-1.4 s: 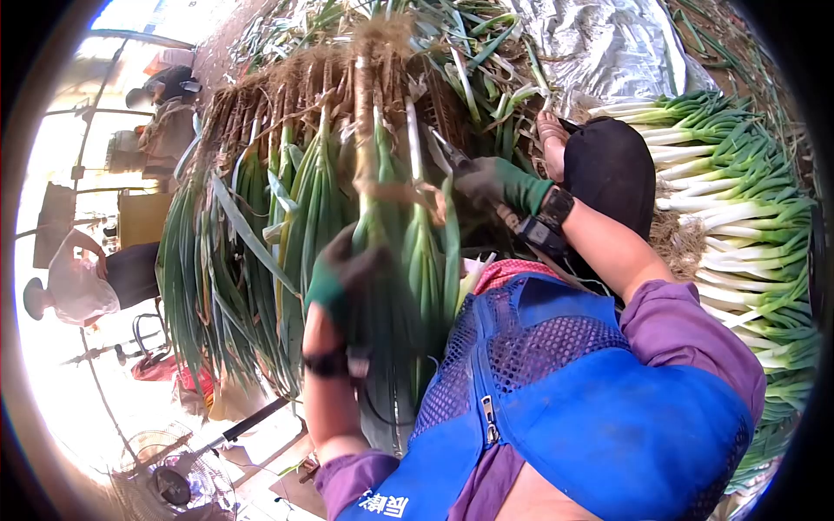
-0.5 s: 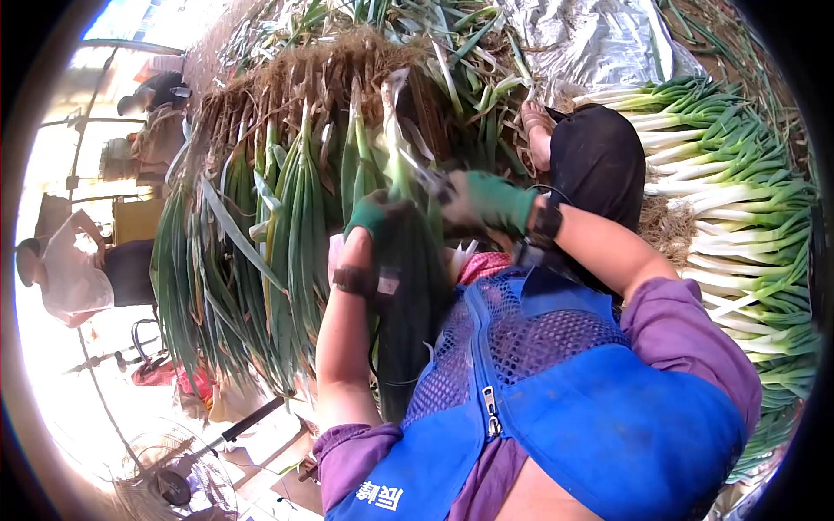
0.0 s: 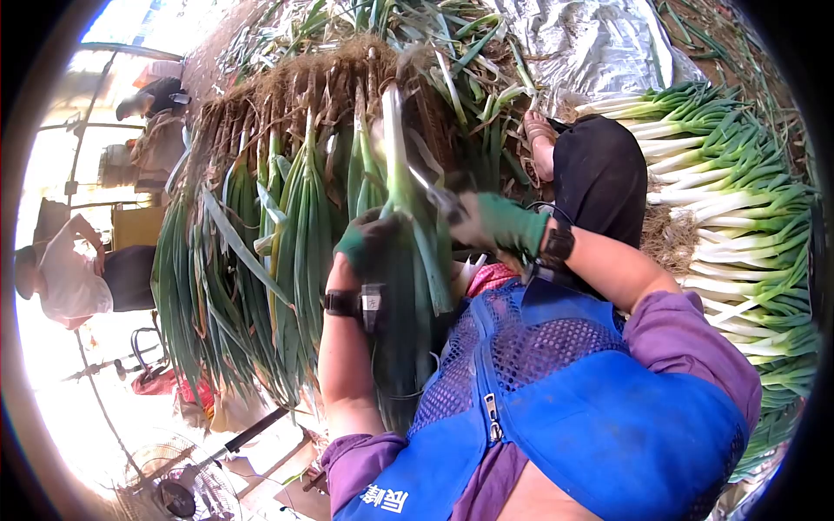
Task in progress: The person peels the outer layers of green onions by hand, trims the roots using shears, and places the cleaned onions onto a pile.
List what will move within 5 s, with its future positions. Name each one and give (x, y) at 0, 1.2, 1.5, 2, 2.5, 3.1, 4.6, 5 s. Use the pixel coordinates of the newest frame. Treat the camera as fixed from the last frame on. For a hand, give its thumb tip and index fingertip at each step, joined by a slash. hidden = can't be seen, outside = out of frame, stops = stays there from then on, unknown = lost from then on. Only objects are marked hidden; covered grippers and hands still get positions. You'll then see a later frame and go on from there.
metal nozzle tool with hose: (444, 202) (463, 177) (446, 197) (412, 137) (411, 121) (434, 190) (439, 213) (391, 157)
bunch of green onions: (403, 221) (410, 243) (410, 243) (403, 236) (401, 230) (404, 226) (409, 244) (409, 244)
left hand: (399, 213)/(406, 211) (363, 188)/(363, 188) (376, 211)/(375, 209) (400, 227)/(390, 222) (394, 231)/(389, 227) (390, 220)/(392, 221) (377, 241)/(385, 222) (379, 249)/(386, 241)
right hand: (455, 233)/(459, 222) (464, 204)/(470, 194) (460, 232)/(458, 215) (418, 161)/(431, 163) (423, 149)/(419, 142) (442, 220)/(448, 210) (441, 230)/(453, 225) (396, 177)/(406, 173)

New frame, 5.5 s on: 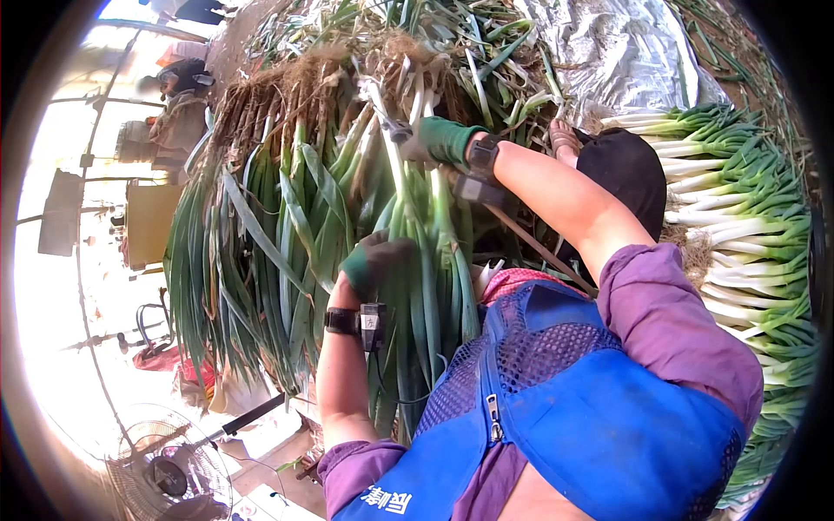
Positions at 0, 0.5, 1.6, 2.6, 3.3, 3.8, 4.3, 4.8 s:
metal nozzle tool with hose: (395, 129) (400, 124) (472, 176) (435, 208) (416, 203) (403, 116) (399, 153) (405, 192)
bunch of green onions: (408, 221) (408, 223) (409, 210) (375, 203) (368, 216) (379, 213) (381, 221) (381, 221)
left hand: (400, 245)/(410, 243) (413, 252)/(409, 246) (345, 191)/(322, 181) (374, 195)/(372, 197) (349, 196)/(361, 209) (377, 217)/(373, 218) (346, 198)/(339, 204) (349, 213)/(345, 211)
right hand: (408, 152)/(419, 154) (415, 147)/(424, 141) (471, 201)/(479, 199) (445, 238)/(454, 229) (427, 230)/(436, 226) (399, 138)/(412, 141) (416, 170)/(426, 170) (417, 217)/(430, 210)

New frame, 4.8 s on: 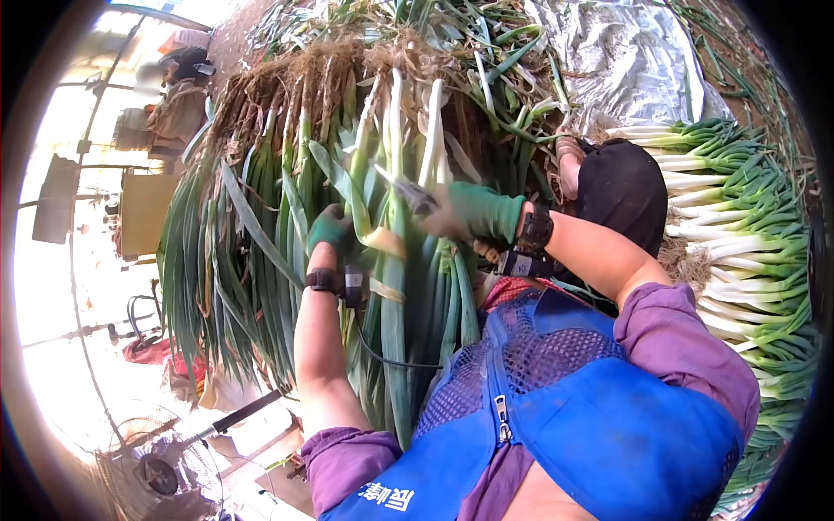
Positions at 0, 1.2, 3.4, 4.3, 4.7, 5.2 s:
metal nozzle tool with hose: (414, 197) (418, 148) hidden hidden hidden hidden
bunch of green onions: (390, 228) (378, 213) (382, 203) (330, 204) (305, 225) (299, 247)
left hand: (351, 213)/(346, 211) (378, 208)/(357, 208) (354, 191)/(350, 186) (279, 187)/(284, 184) (279, 187)/(301, 179) (311, 205)/(293, 178)
right hand: (426, 223)/(439, 216) (422, 176)/(434, 181) (389, 156)/(391, 158) (345, 153)/(335, 156) (299, 222)/(300, 203) (337, 287)/(320, 243)

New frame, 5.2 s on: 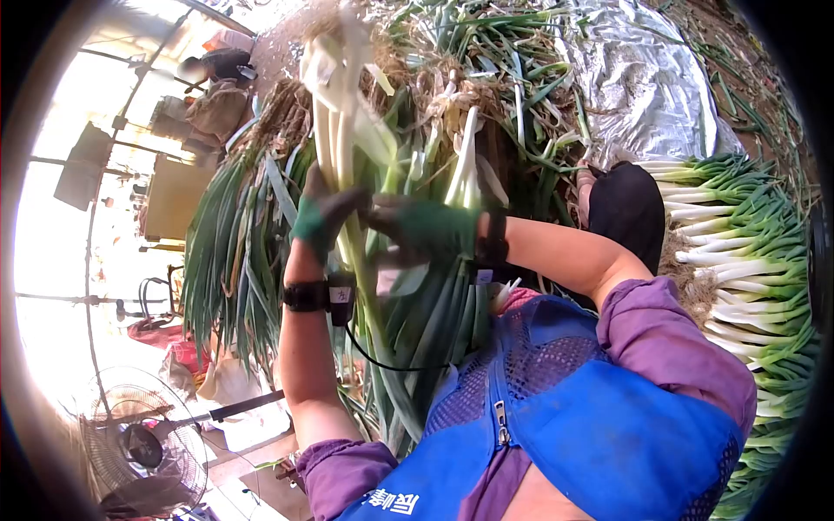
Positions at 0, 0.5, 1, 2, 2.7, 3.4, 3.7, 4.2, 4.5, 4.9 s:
bunch of green onions: (349, 221) (352, 216) (391, 221) (396, 246) (417, 237) (434, 241) (435, 240) (425, 240) (411, 233) (412, 240)
peeled onion skins and leaves: hidden (410, 112) (525, 30) (588, 40) (564, 55) (457, 101) (478, 140) (497, 77) (525, 73) (501, 73)
left hand: (366, 186)/(351, 164) (348, 231)/(364, 179) (403, 249)/(403, 216) (403, 270)/(395, 252) (422, 257)/(411, 243) (434, 262)/(425, 243) (436, 258)/(425, 243) (434, 254)/(426, 236) (412, 251)/(419, 239) (416, 255)/(429, 248)
right hand: (376, 266)/(364, 227) (382, 83)/(364, 71) outside outside (533, 10)/(528, 2) (466, 117)/(457, 110) (484, 170)/(466, 156) (487, 62)/(474, 55) (509, 107)/(498, 88) (496, 88)/(485, 76)

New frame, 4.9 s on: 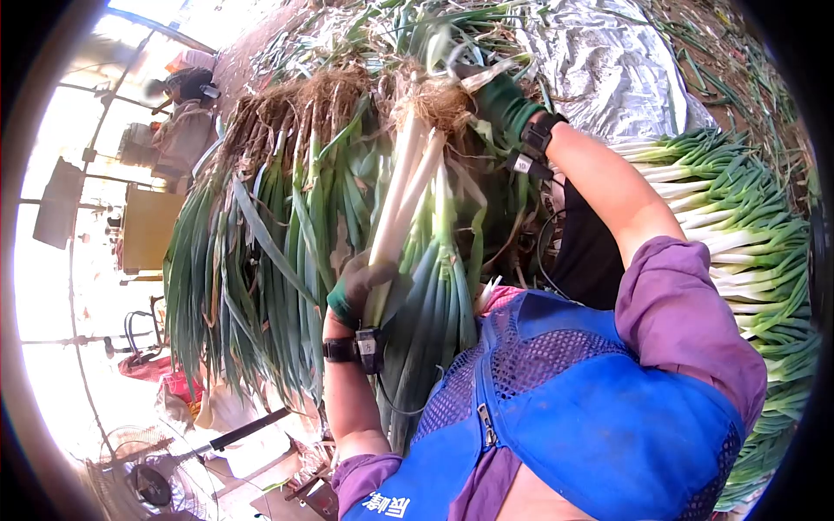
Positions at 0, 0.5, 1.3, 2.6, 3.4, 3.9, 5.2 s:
bunch of green onions: (386, 254) (381, 258) (402, 262) (326, 299) (259, 296) (194, 336) (427, 149)
peeled onion skins and leaves: (463, 72) (568, 40) (477, 75) (612, 32) (353, 211) (644, 38) hidden
left hand: (392, 269)/(404, 260) (384, 277)/(397, 262) (398, 275)/(415, 267) (338, 310)/(336, 300) (132, 234)/(133, 222) (97, 293)/(104, 288) (438, 224)/(408, 163)
right hand: (459, 87)/(447, 76) (552, 21)/(539, 22) (496, 75)/(491, 69) outside (366, 223)/(362, 218) (638, 53)/(633, 46) (422, 109)/(414, 101)

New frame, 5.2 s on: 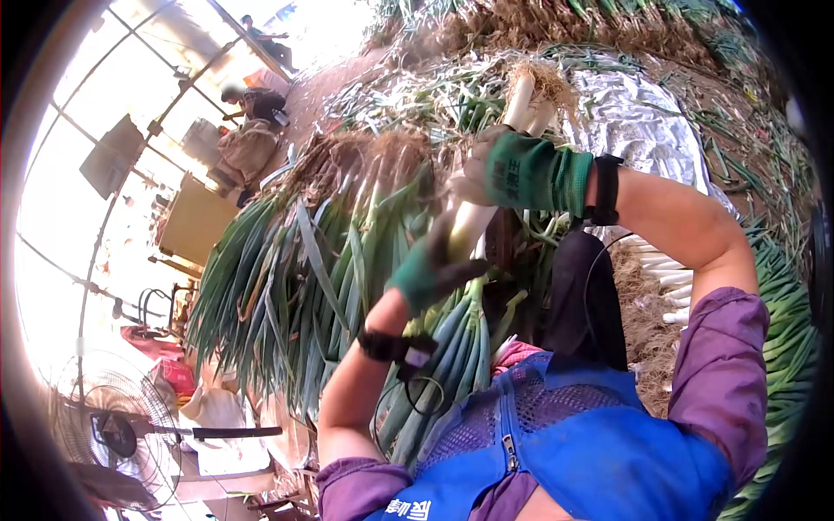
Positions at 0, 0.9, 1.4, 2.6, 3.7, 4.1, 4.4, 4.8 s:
bunch of green onions: (463, 328) (463, 328) (463, 328) (465, 269) (494, 259) (436, 266) (430, 275) (432, 282)
bunch of green onions: (480, 208) (796, 357) (749, 338) hidden hidden hidden hidden hidden
left hand: (478, 266)/(464, 217) (417, 284)/(406, 254) (466, 290)/(459, 272) (483, 264)/(482, 260) (493, 257)/(495, 244) (466, 267)/(470, 244) (457, 304)/(458, 274) (453, 316)/(462, 279)

